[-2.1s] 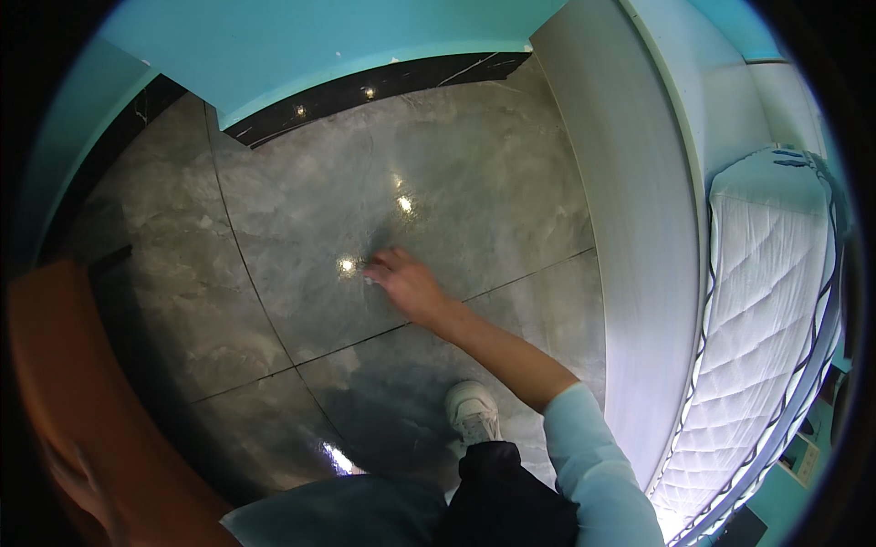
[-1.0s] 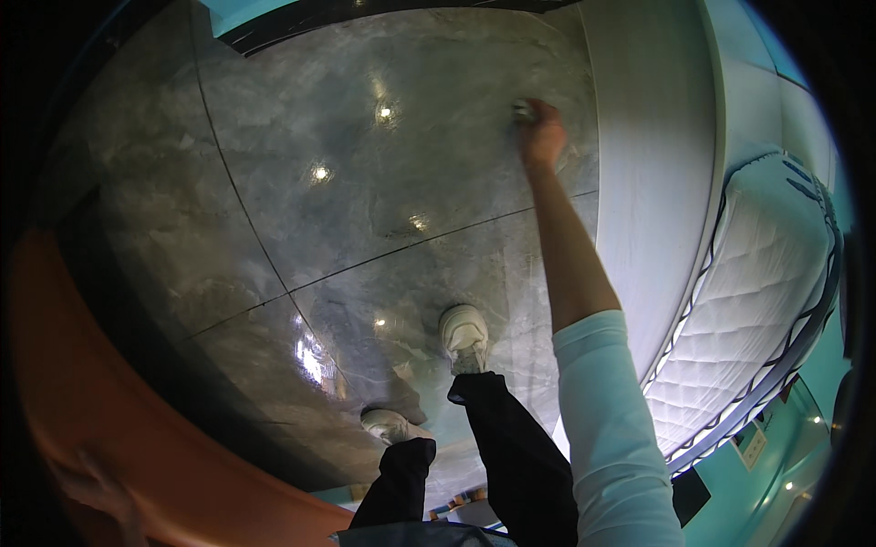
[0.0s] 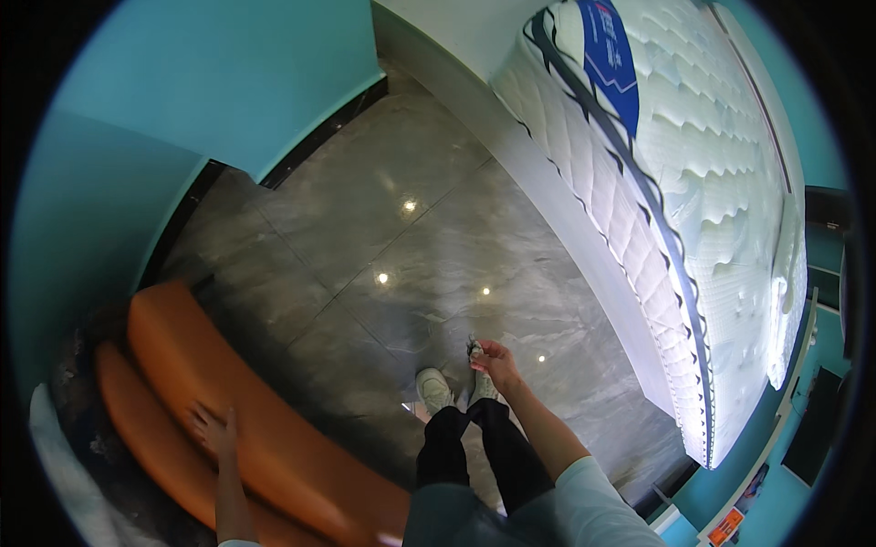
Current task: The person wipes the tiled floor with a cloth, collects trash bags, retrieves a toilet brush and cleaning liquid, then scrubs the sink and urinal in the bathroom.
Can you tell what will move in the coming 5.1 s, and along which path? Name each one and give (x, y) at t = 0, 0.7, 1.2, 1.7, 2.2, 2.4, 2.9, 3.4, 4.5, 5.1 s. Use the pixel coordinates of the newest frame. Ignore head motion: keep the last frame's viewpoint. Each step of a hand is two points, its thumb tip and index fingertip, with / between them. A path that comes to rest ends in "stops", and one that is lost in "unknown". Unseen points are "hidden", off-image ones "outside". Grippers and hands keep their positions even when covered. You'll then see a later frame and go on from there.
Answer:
small crumpled grey wipe: (475, 351) (368, 251) (493, 426) (593, 543) outside (660, 544) outside (735, 492) (797, 368) (799, 336)
left hand: (225, 406)/(189, 398) (223, 411)/(188, 409) (236, 420)/(226, 415) (520, 458)/(513, 462) (630, 468)/(629, 471) (664, 453)/(662, 454) unknown
right hand: (468, 352)/(467, 340) (375, 256)/(366, 249) (501, 434)/(489, 416) (592, 546)/(593, 542) outside outside outside (732, 495)/(733, 494) (796, 371)/(796, 368) (799, 336)/(798, 336)

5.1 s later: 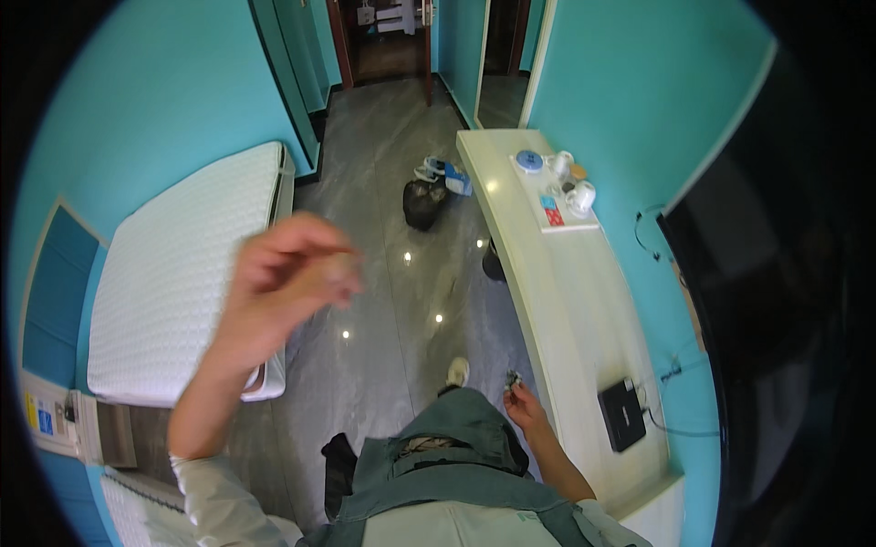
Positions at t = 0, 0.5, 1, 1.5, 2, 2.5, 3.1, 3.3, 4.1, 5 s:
small crumpled grey wipe: (513, 380) (452, 225) (422, 196) (448, 172) hidden hidden hidden hidden hidden hidden
full black trash bag: (423, 204) (423, 204) (423, 204) (423, 204) (429, 212) (424, 210) (323, 220) (311, 211) (331, 105) (359, 36)
blue tote bag with white handles: (449, 175) (449, 175) (449, 175) (449, 175) (449, 175) (447, 175) (448, 183) (441, 194) (423, 95) (396, 43)
left hand: (338, 270)/(342, 261) (350, 279)/(353, 283) (379, 211)/(378, 213) (427, 211)/(424, 211) (443, 216)/(441, 225) (428, 217)/(428, 221) (326, 227)/(322, 231) (306, 211)/(303, 220) (336, 98)/(340, 103) (354, 35)/(355, 36)
right hand: (513, 385)/(514, 380) (454, 227)/(453, 224) (421, 195)/(424, 197) (448, 178)/(449, 173) (438, 173)/(439, 170) (435, 183)/(435, 181) (450, 181)/(451, 185) (442, 192)/(446, 197) (425, 94)/(429, 95) (398, 38)/(397, 39)

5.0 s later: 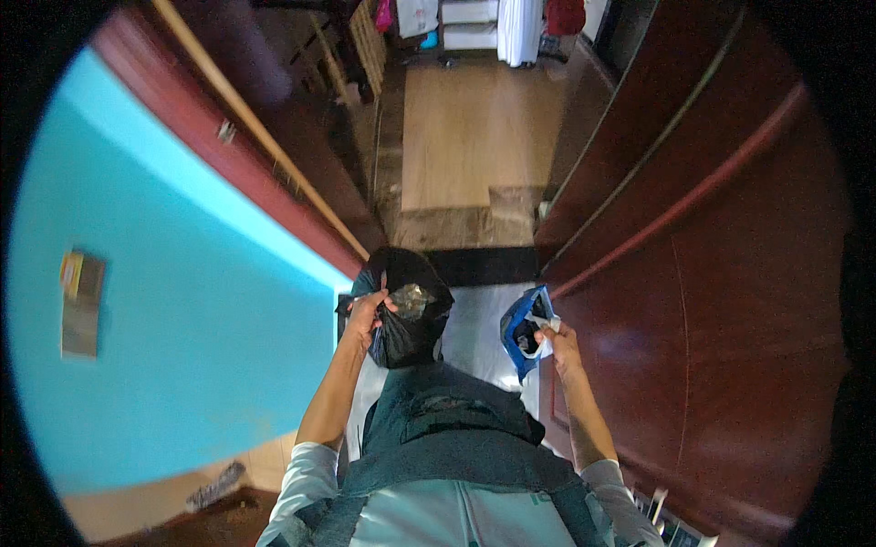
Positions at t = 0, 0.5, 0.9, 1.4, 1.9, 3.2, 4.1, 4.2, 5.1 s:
full black trash bag: (402, 306) (433, 134) (451, 90) (488, 65) (574, 69) (617, 103) stops
blue tote bag with white handles: (528, 330) (534, 241) (542, 194) (584, 121) (622, 118) (632, 121) stops
left hand: (383, 292)/(387, 303) (428, 123)/(430, 129) (436, 74)/(437, 78) (486, 58)/(486, 58) (567, 61)/(566, 61) (575, 86)/(573, 88) (565, 115)/(565, 125) (557, 115)/(558, 124) (535, 100)/(536, 105)
right hand: (544, 327)/(540, 328) (539, 238)/(542, 246) (541, 170)/(550, 174) (591, 125)/(596, 132) (631, 114)/(631, 116) (625, 111)/(625, 116) (604, 98)/(608, 101) (597, 93)/(600, 94) (578, 82)/(579, 88)

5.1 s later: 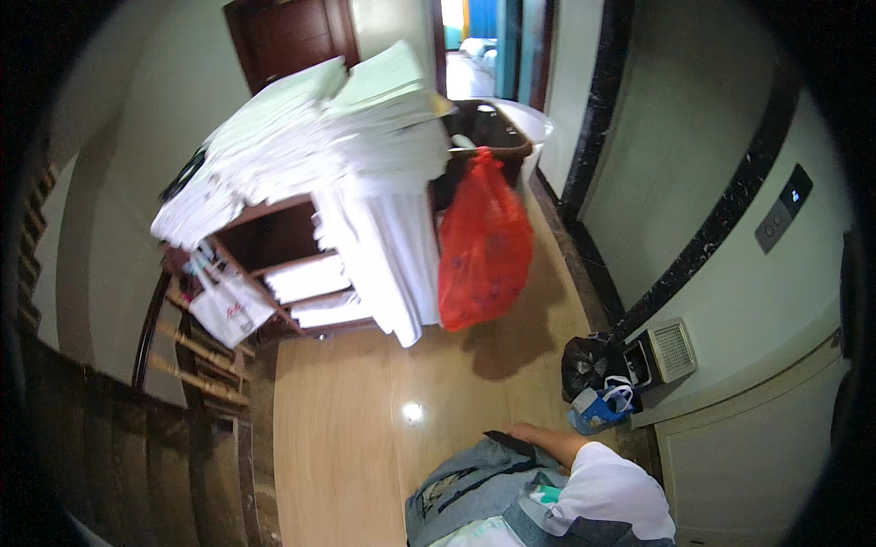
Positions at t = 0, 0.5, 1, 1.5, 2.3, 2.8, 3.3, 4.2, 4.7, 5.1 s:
grey long-handled toilet brush: hidden hidden hidden hidden (453, 131) (453, 131) (453, 153) (460, 62) (502, 67) (601, 119)
left hand: (410, 513)/(414, 516) (418, 443)/(417, 443) (520, 185)/(523, 172) (526, 157)/(519, 144) (523, 149)/(517, 148) (537, 125)/(532, 119) (521, 116)/(518, 112) (466, 100)/(455, 97) (504, 102)/(510, 104) (587, 148)/(582, 148)
right hand: (501, 441)/(505, 439) (547, 384)/(545, 382) (607, 383)/(607, 387) (584, 229)/(586, 234) (492, 156)/(476, 145) (468, 141)/(462, 142) (452, 173)/(438, 179) (438, 72)/(433, 68) (467, 155)/(465, 158) (455, 178)/(452, 180)

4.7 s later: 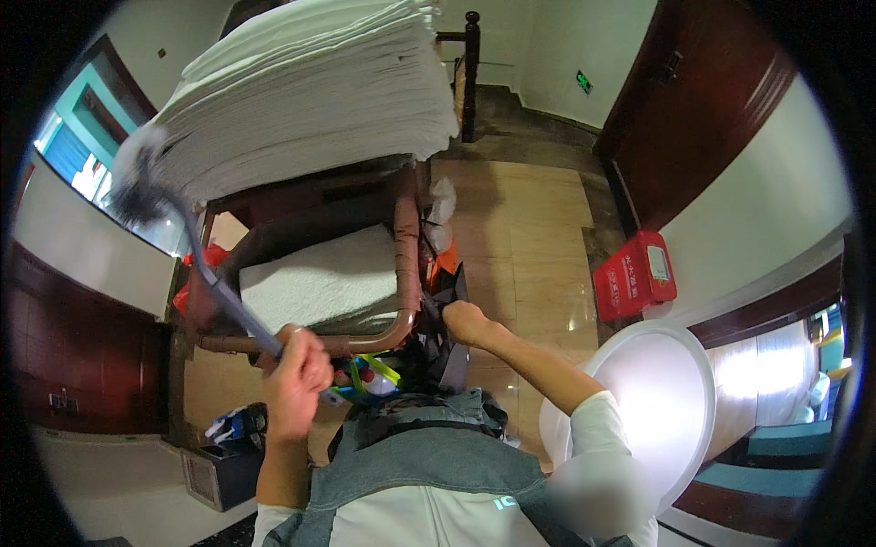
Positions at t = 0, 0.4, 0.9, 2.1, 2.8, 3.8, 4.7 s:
grey long-handled toilet brush: (212, 280) (162, 467) (166, 485) (127, 281) (131, 231) (133, 181) (111, 189)
white cleaning liquid bottle: hidden hidden hidden (149, 256) (142, 227) (147, 176) (126, 173)
left hand: (295, 331)/(308, 355) (221, 460)/(238, 463) (205, 474)/(216, 475) (161, 307)/(166, 309) (153, 240)/(163, 232) (148, 185)/(152, 183) (121, 195)/(123, 195)
right hand: (449, 320)/(453, 319) (472, 317)/(472, 314) (497, 305)/(497, 302) (95, 230)/(99, 219) (127, 211)/(123, 208) (145, 182)/(145, 178) (125, 176)/(127, 175)

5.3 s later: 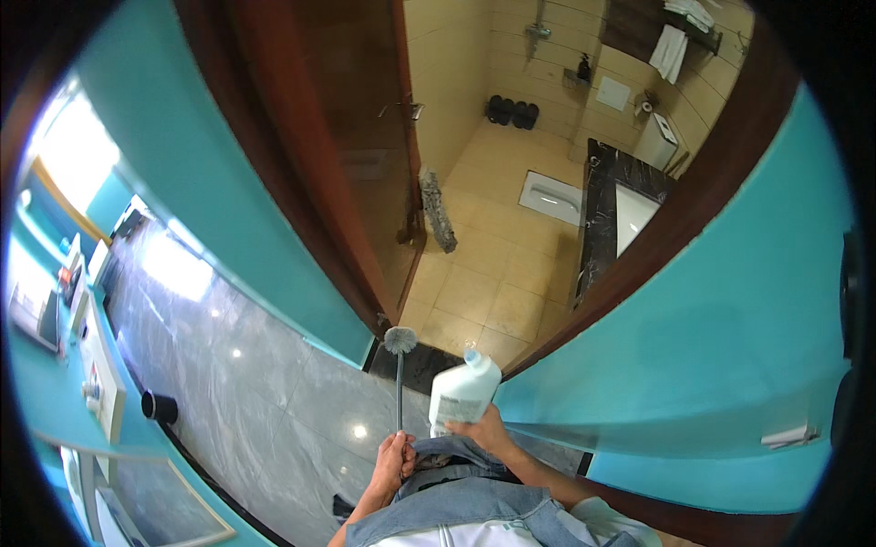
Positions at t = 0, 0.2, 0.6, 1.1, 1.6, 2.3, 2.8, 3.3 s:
grey long-handled toilet brush: (400, 394) (396, 359) (426, 215) (480, 169) (491, 146) (545, 113) (532, 113) (514, 147)
white cleaning liquid bottle: (463, 394) (455, 337) (498, 261) (542, 216) (655, 272) (642, 228) (565, 136) (554, 182)
left hand: (400, 436)/(411, 445) (390, 394)/(402, 406) (412, 238)/(417, 249) (462, 183)/(465, 194) (480, 152)/(480, 161) (532, 116)/(531, 120) (527, 116)/(527, 121) (515, 149)/(516, 153)
right hand: (449, 430)/(453, 407) (438, 364)/(448, 341) (480, 279)/(500, 266) (527, 226)/(544, 221) (648, 279)/(658, 280) (628, 221)/(633, 234) (558, 135)/(565, 142) (548, 183)/(555, 187)

